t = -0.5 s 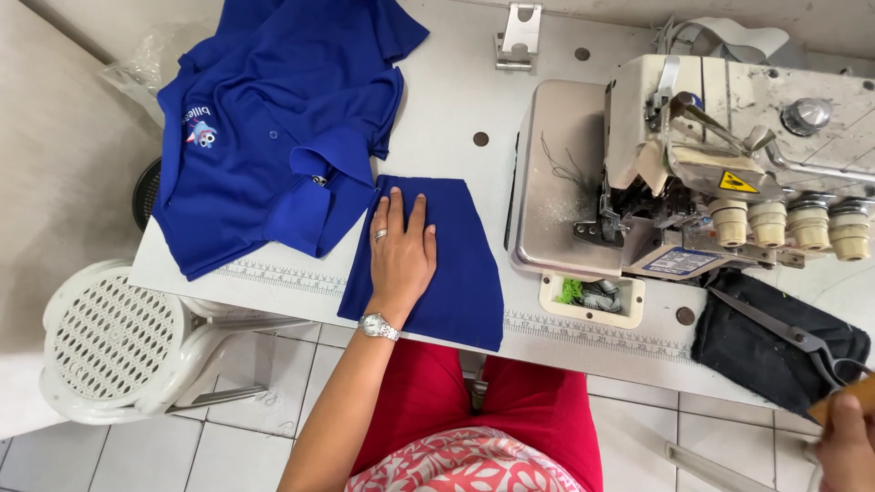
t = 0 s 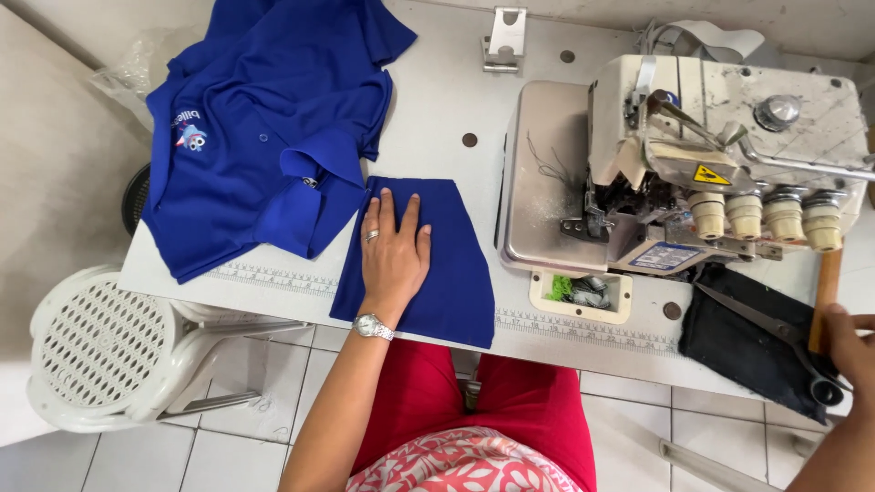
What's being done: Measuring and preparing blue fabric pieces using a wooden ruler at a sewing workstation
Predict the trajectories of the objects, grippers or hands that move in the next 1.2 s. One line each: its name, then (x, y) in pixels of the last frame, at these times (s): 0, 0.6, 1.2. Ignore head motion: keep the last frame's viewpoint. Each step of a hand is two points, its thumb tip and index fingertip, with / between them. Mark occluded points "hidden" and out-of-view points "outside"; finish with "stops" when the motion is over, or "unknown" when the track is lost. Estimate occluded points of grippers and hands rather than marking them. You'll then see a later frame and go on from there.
right hand: (831, 302)/(840, 329) (743, 357)/(745, 350) (838, 388)/(843, 358)

